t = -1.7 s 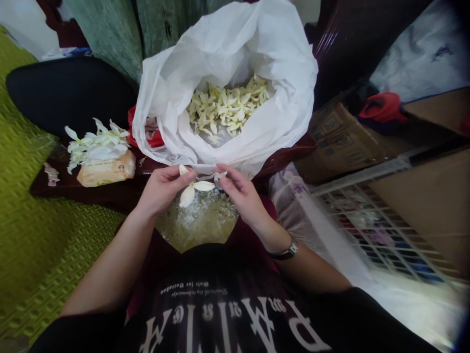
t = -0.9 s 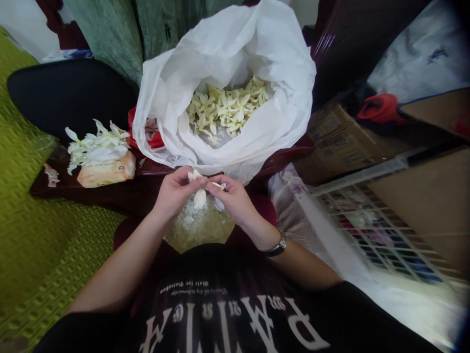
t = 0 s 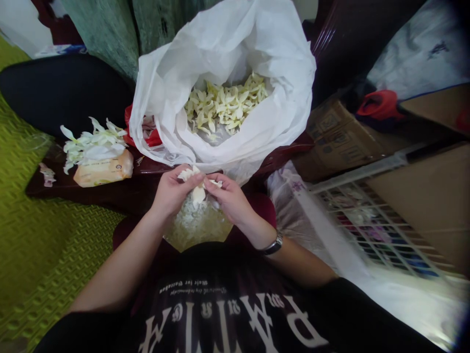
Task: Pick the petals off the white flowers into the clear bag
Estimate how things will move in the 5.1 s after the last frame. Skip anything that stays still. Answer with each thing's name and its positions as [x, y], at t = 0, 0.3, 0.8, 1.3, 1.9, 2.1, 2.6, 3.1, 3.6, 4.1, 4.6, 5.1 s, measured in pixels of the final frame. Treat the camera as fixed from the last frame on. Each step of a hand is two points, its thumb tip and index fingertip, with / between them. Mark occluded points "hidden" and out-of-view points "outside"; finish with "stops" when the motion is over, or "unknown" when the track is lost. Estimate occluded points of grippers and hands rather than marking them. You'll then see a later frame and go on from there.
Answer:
white flower: [198, 187] [197, 187] [199, 188] [199, 189] [196, 188] [195, 191] [192, 188] [186, 188] [190, 191] [197, 191] stops
left hand: [205, 176]/[198, 181] [204, 175]/[196, 177] [204, 175]/[193, 182] [205, 175]/[195, 182] [205, 175]/[195, 179] [207, 180]/[197, 181] [201, 178]/[196, 175] [196, 179]/[192, 176] [196, 182]/[196, 176] [205, 180]/[203, 167] [202, 177]/[193, 182] [204, 178]/[194, 185]
right hand: [204, 180]/[204, 181] [204, 181]/[204, 178] [205, 180]/[205, 178] [207, 179]/[207, 178] [210, 178]/[208, 177] [213, 177]/[211, 178] [215, 176]/[214, 179] [216, 175]/[208, 178] [217, 174]/[217, 184] [206, 183]/[204, 185] [203, 183]/[203, 184] [203, 183]/[201, 179]

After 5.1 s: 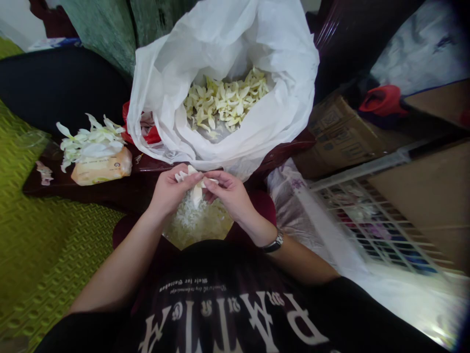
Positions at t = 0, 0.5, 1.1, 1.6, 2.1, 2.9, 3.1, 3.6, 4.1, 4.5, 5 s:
white flower: [195, 186] [198, 185] [189, 183] [199, 186] [193, 180] [199, 183] [196, 183] [195, 181] [182, 185] [196, 185] [192, 187]
left hand: [203, 176]/[194, 184] [204, 179]/[201, 177] [200, 176]/[187, 185] [213, 178]/[208, 179] [197, 171]/[193, 173] [202, 177]/[201, 174] [201, 175]/[196, 180] [206, 173]/[194, 181] [195, 166]/[183, 178] [202, 166]/[186, 179] [206, 170]/[198, 176]
right hand: [203, 181]/[201, 177] [206, 181]/[202, 178] [219, 170]/[216, 170] [211, 176]/[212, 178] [223, 174]/[225, 178] [211, 171]/[211, 172] [209, 175]/[209, 176] [208, 176]/[211, 178] [225, 164]/[226, 165] [216, 176]/[216, 171] [198, 186]/[195, 185]

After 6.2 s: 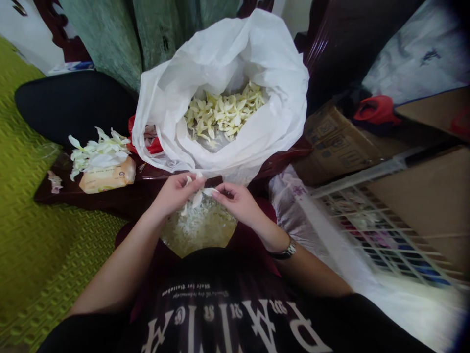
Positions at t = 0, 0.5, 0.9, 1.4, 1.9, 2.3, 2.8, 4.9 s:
white flower with yellow centre: hidden hidden hidden hidden [211, 101] [241, 152] [195, 196] hidden
left hand: [207, 181]/[205, 187] [195, 140]/[194, 133] [209, 136]/[209, 130] [202, 133]/[199, 134] [217, 108]/[210, 113] [235, 158]/[225, 161] [199, 199]/[195, 183] [213, 203]/[213, 175]
right hand: [211, 193]/[212, 198] [235, 195]/[231, 191] [248, 209]/[241, 203] [261, 207]/[252, 204] [275, 188]/[258, 182] [258, 132]/[230, 138] [199, 189]/[192, 186] [217, 201]/[208, 187]

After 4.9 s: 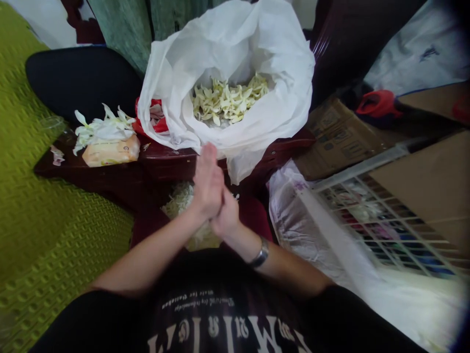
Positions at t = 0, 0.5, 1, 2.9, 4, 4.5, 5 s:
white flower with yellow centre: hidden hidden [217, 191] [238, 200] [218, 203] stops
left hand: [218, 174]/[218, 149] [209, 175]/[217, 161] [206, 185]/[207, 186] [124, 89]/[128, 100] [218, 193]/[216, 198] [219, 193]/[216, 193] [218, 194]/[211, 197]
right hand: [221, 177]/[211, 165] [209, 189]/[205, 180] [224, 186]/[221, 165] [239, 198]/[234, 198] [219, 200]/[220, 201] stops

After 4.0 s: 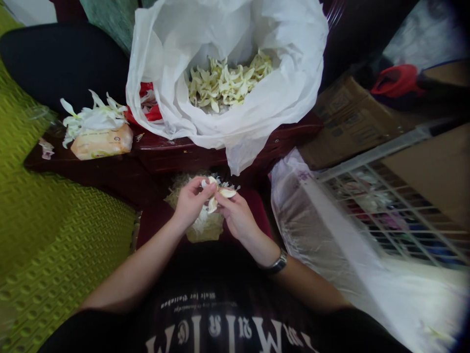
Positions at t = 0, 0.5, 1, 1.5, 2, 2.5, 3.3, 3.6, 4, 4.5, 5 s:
white flower with yellow centre: [216, 195] [215, 197] [215, 195] [213, 195] [214, 197] [213, 194] [209, 189] [209, 190] [209, 191] [204, 192] [206, 193]
left hand: [216, 185]/[214, 190] [216, 185]/[213, 185] [215, 186]/[208, 189] [214, 187]/[203, 193] [215, 187]/[204, 191] [214, 188]/[211, 188] [209, 181]/[206, 185] [211, 185]/[199, 191] [216, 187]/[209, 190] [211, 187]/[198, 193] [212, 188]/[195, 195]
right hand: [216, 192]/[217, 193] [214, 193]/[215, 194] [213, 193]/[217, 192] [214, 193]/[215, 190] [212, 192]/[216, 184] [212, 192]/[217, 185] [209, 190]/[212, 186] [211, 191]/[213, 177] [213, 184]/[214, 184] stops

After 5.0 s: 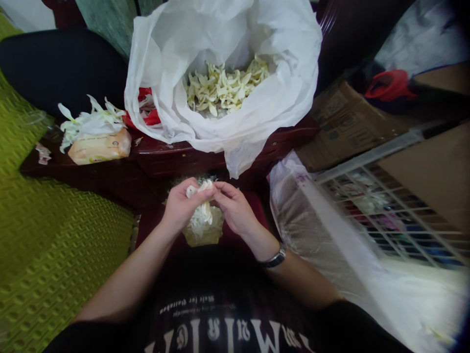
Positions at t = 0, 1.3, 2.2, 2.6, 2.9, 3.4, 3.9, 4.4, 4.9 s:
white flower with yellow centre: [205, 197] [210, 201] [205, 198] [209, 200] [211, 202] [209, 201] [210, 207] [187, 182] [190, 205]
white flower petal piece: hidden hidden hidden hidden hidden hidden hidden [235, 184] [223, 185]
left hand: [212, 192]/[194, 200] [210, 189]/[206, 192] [205, 183]/[201, 188] [206, 184]/[202, 190] [210, 187]/[208, 189] [208, 186]/[206, 192] [211, 187]/[207, 192] [178, 170]/[177, 177] [205, 182]/[195, 190]
right hand: [211, 190]/[210, 187] [212, 185]/[213, 186] [211, 188]/[212, 188] [210, 189]/[215, 190] [210, 189]/[215, 190] [212, 190]/[216, 190] [210, 188]/[211, 192] [242, 178]/[236, 175] [222, 178]/[223, 185]

